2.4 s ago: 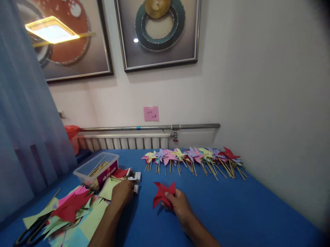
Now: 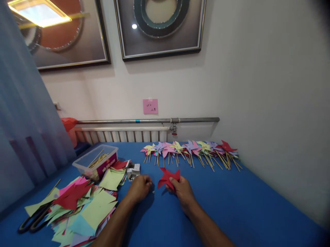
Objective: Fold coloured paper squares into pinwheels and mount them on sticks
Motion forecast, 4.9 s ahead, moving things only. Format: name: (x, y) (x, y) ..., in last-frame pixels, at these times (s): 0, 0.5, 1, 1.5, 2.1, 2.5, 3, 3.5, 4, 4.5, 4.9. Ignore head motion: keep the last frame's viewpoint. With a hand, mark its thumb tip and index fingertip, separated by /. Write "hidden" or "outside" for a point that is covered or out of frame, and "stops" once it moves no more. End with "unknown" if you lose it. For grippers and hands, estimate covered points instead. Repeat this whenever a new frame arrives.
left hand: (149, 184)/(153, 188) (150, 192)/(156, 194) (149, 184)/(152, 187) (161, 181)/(162, 182) (161, 182)/(162, 185) (160, 182)/(160, 185) (161, 181)/(161, 184) (162, 181)/(161, 184) (161, 182)/(161, 185) (160, 182)/(160, 184) (162, 180)/(157, 180)
right hand: (167, 176)/(170, 179) (166, 176)/(169, 179) (166, 176)/(170, 179) (164, 177)/(165, 179) (163, 179)/(162, 180) stops

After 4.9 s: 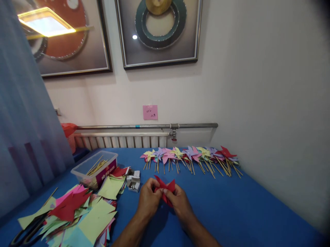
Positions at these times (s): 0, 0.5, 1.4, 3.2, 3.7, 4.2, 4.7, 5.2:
wooden stick: hidden hidden hidden hidden hidden (152, 182) (156, 194) (156, 194)
left hand: (162, 188)/(158, 188) (160, 182)/(156, 178) (164, 193)/(161, 187) unknown

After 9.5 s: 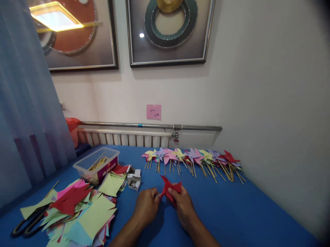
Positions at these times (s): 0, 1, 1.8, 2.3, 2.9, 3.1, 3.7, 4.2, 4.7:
red paper pinwheel: (170, 189) (171, 190) (170, 177) (163, 167) (154, 167) (153, 167) (169, 158) (202, 153) (203, 154)
small metal pin: hidden hidden (169, 176) (163, 167) (154, 166) (153, 166) (168, 158) hidden hidden
wooden stick: (160, 196) (160, 197) (158, 190) (156, 186) (157, 188) (156, 189) (173, 177) (207, 167) (208, 168)
left hand: (158, 194)/(158, 202) (159, 195)/(159, 203) (153, 191)/(154, 197) (155, 186)/(154, 192) (158, 186)/(155, 191) (159, 186)/(155, 191) (161, 185)/(156, 194) (161, 193)/(158, 199) (162, 194)/(157, 200)
right hand: (167, 186)/(171, 186) (168, 187)/(171, 186) (178, 177)/(178, 181) (157, 197)/(159, 204) (158, 202)/(158, 205) (158, 200)/(158, 205) (177, 186)/(174, 189) (210, 173)/(209, 176) (210, 173)/(209, 177)

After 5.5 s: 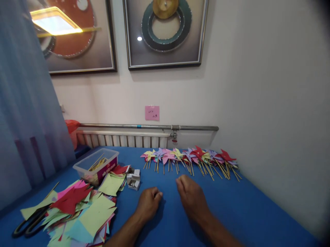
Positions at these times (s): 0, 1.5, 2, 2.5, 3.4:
red paper square: (120, 169) hidden (146, 166) (166, 177) (163, 188)
right hand: (177, 177)/(179, 188) (162, 191)/(166, 204) (161, 194)/(158, 198) (166, 176)/(164, 182) (163, 183)/(162, 184)

